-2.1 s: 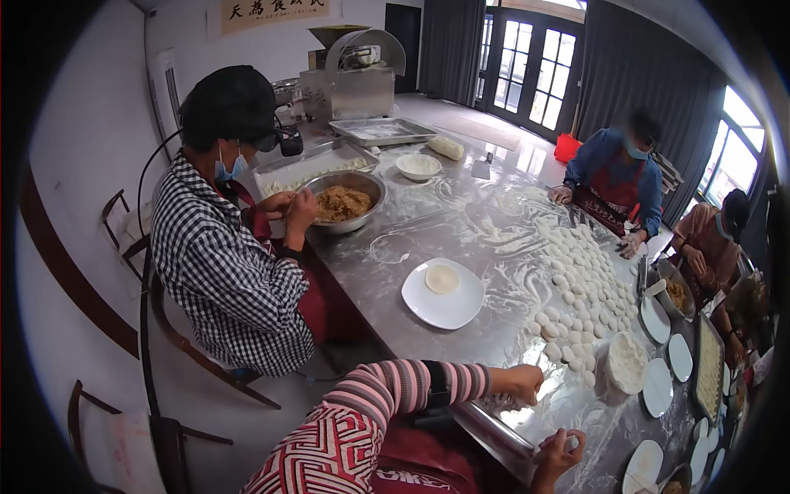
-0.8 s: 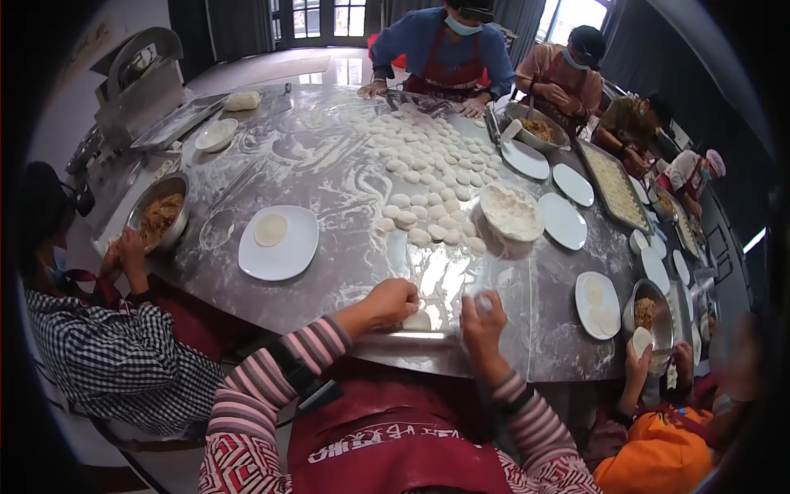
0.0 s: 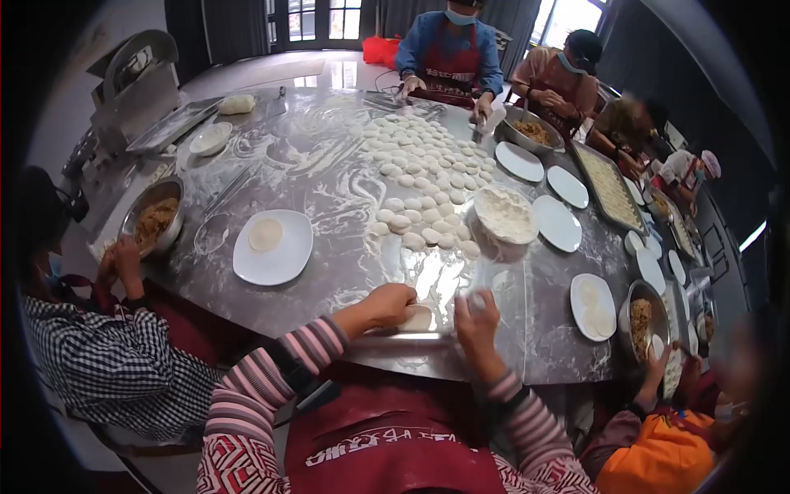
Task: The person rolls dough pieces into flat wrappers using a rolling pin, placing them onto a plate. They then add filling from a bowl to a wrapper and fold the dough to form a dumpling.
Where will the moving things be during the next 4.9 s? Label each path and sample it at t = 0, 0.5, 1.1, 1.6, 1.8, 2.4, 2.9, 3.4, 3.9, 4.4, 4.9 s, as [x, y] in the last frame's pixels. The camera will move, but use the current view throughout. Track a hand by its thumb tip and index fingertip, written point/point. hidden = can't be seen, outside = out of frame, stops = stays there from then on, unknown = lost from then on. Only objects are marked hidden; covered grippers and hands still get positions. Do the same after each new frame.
steel rolling pin with handle: [407, 342] [405, 351] [406, 337] [405, 355] [397, 352] [400, 356] [398, 355] [407, 327] [409, 334] [409, 339] [407, 352]
white dough piece: [416, 317] [416, 322] [419, 318] [414, 319] [393, 309] [278, 243] stops
white dough piece: hidden hidden hidden hidden hidden [416, 242] [408, 283] [414, 311] [412, 316] [414, 321] [416, 324]
left hand: [414, 308]/[408, 305] [410, 311]/[407, 307] [410, 311]/[407, 308] [414, 309]/[407, 303] [392, 301]/[386, 290] [406, 240]/[409, 231] [415, 288]/[413, 277] [419, 305]/[418, 298] [415, 309]/[411, 306] stops
right hand: [455, 295]/[466, 296] [461, 306]/[471, 307] [456, 292]/[469, 291] [465, 323]/[473, 324] [465, 321]/[473, 320] [465, 326]/[473, 328] [459, 328]/[471, 328] [452, 282]/[461, 282] [458, 290]/[467, 292] [458, 297]/[469, 298] [460, 315]/[471, 315]

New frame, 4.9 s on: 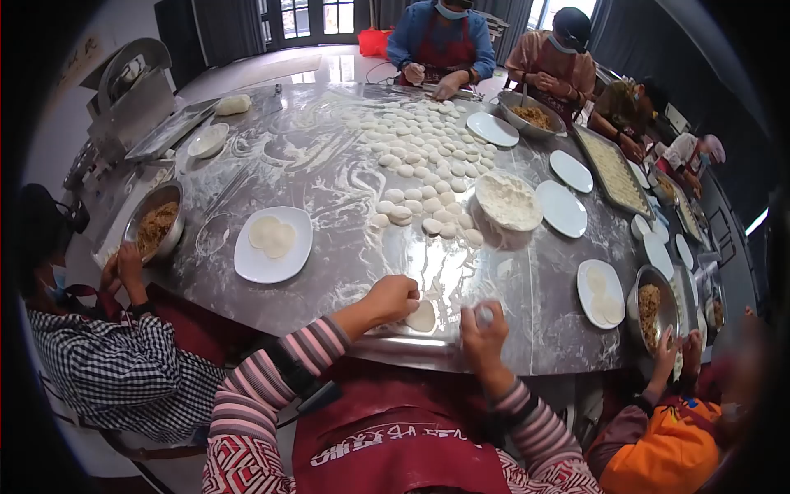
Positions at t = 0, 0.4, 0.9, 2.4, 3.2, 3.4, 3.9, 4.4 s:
white dough piece: [420, 316] [420, 312] [418, 317] [409, 308] [270, 235] stops
white dough piece: hidden hidden hidden hidden [392, 216] [409, 260] [413, 311] [413, 314]
left hand: [416, 307]/[414, 301] [416, 303]/[413, 298] [417, 306]/[413, 305] [402, 301]/[400, 296] [394, 235]/[385, 224] [409, 272]/[405, 255] [414, 309]/[415, 306] [409, 309]/[411, 308]
right hand: [463, 306]/[475, 306] [458, 291]/[470, 290] [461, 297]/[472, 298] [467, 312]/[475, 314] [471, 314]/[476, 317] [471, 312]/[478, 311] [468, 302]/[476, 301] [467, 290]/[475, 293]

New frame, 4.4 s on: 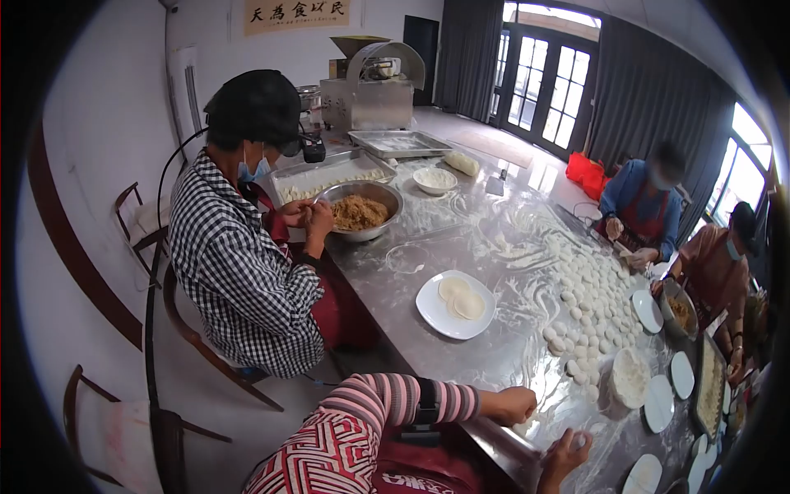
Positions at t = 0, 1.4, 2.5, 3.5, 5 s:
steel rolling pin with handle: [506, 445] [513, 425] [522, 429] [504, 440] [523, 443]
white dough piece: [522, 422] [532, 415] [531, 426] [518, 422] [465, 310]
left hand: [523, 417]/[524, 417] [532, 420]/[527, 412] [535, 416]/[533, 411] [529, 406]/[527, 405] [573, 415]/[588, 407]
right hand: [573, 426]/[576, 431] [573, 414]/[573, 415] [574, 416]/[581, 421] [562, 435]/[569, 439] [559, 443]/[570, 444]

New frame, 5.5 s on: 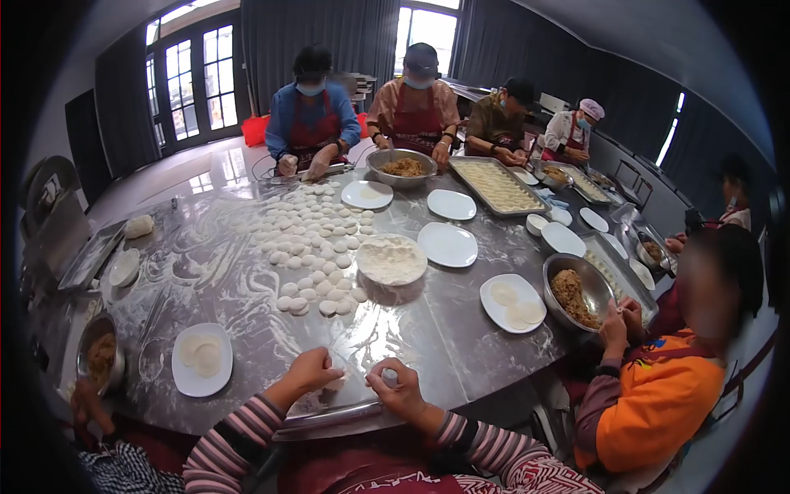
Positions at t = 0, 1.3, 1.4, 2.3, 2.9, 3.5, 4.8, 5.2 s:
steel rolling pin with handle: [331, 416] [336, 415] [332, 415] [334, 415] [334, 389] [330, 393] [329, 419] [329, 421]
white dough piece: [333, 377] [341, 388] [342, 388] [339, 387] [340, 371] [337, 375] [207, 357] [207, 357]
white dough piece: hidden hidden hidden hidden hidden hidden [301, 294] [322, 357]
left hand: [340, 376]/[327, 368] [328, 380]/[326, 379] [328, 383]/[327, 381] [331, 385]/[327, 385] [335, 376]/[332, 375] [330, 371]/[325, 371] [297, 308]/[303, 293] [326, 364]/[320, 356]
right hand: [368, 376]/[376, 371] [367, 367]/[377, 364] [371, 362]/[375, 361] [373, 372]/[381, 368] [349, 335]/[357, 333] [349, 336]/[359, 333] [373, 378]/[382, 372] [374, 379]/[382, 373]

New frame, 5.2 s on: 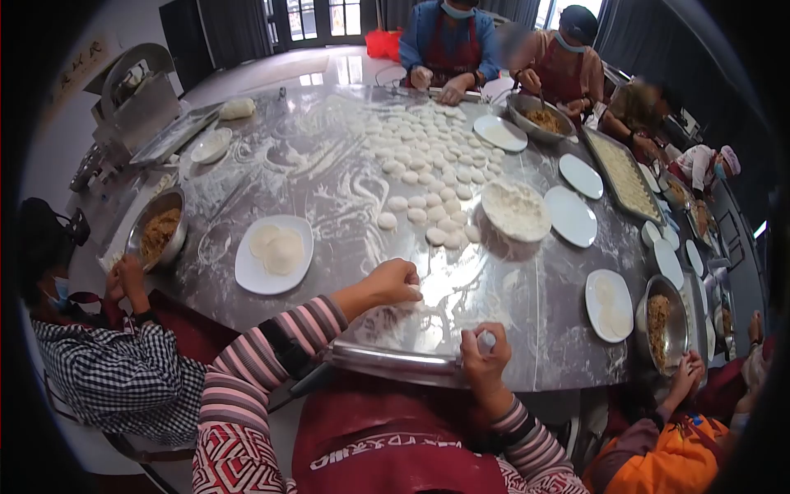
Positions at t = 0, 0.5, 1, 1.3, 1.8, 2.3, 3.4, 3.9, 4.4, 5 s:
steel rolling pin with handle: [397, 364] [411, 346] [408, 367] [414, 342] [406, 358] [404, 369] [407, 362] [406, 354] [401, 366] [401, 366]
white dough piece: [413, 290] [419, 326] [423, 334] [427, 324] [419, 333] [437, 322] [423, 327] [419, 327] [411, 319] [282, 249]
left hand: [416, 298]/[412, 288] [419, 319]/[417, 314] [414, 323]/[410, 320] [426, 317]/[421, 313] [413, 321]/[411, 315] [438, 309]/[434, 304] [414, 319]/[411, 317] [412, 321]/[407, 317] [399, 314]/[393, 305] [394, 278]/[405, 264]
right hand: [464, 335]/[477, 332] [463, 303]/[473, 305] [467, 328]/[478, 330] [460, 295]/[473, 295] [464, 310]/[475, 311] [468, 339]/[479, 342] [467, 323]/[478, 325] [465, 312]/[476, 313] [471, 336]/[480, 334] [470, 330]/[477, 331]

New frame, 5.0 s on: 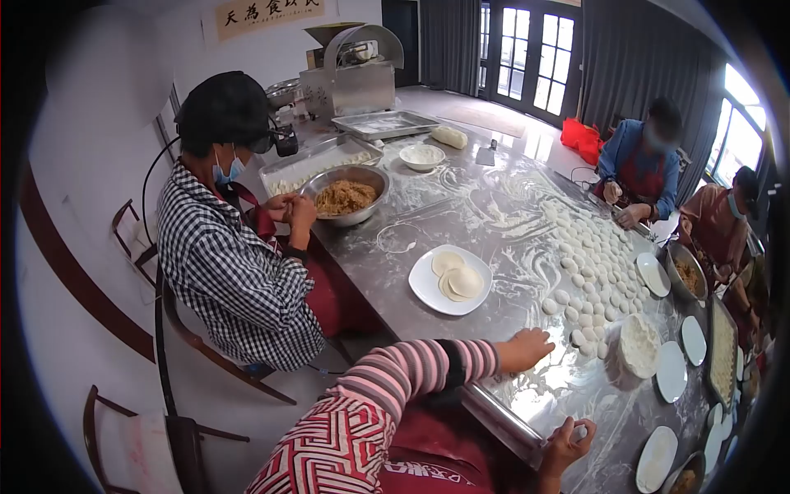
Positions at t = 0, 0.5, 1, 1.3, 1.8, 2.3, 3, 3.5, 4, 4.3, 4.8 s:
steel rolling pin with handle: [504, 421] [507, 405] [509, 406] [514, 425] [511, 428] [509, 427] [518, 413] [512, 420] [515, 421] [534, 400] [533, 402]
white dough piece: [542, 342] [535, 357] [540, 362] [538, 403] [531, 407] [525, 407] [536, 402] [533, 405] [533, 404] [545, 394] [544, 395]
left hand: [535, 353]/[548, 347] [533, 366]/[535, 355] [539, 366]/[539, 361] [544, 403]/[542, 400] [531, 399]/[532, 397] [528, 398]/[529, 394] [534, 397]/[537, 395] [535, 403]/[530, 395] [537, 394]/[533, 392] [547, 392]/[540, 389] [542, 393]/[540, 392]
right hand: [571, 419]/[576, 422] [581, 402]/[585, 405] [582, 406]/[587, 410] [572, 417]/[576, 421] [575, 411]/[579, 416] [573, 416]/[578, 419] [580, 396]/[587, 399] [575, 413]/[580, 417] [573, 414]/[581, 417] [584, 375]/[592, 378] [582, 381]/[590, 384]

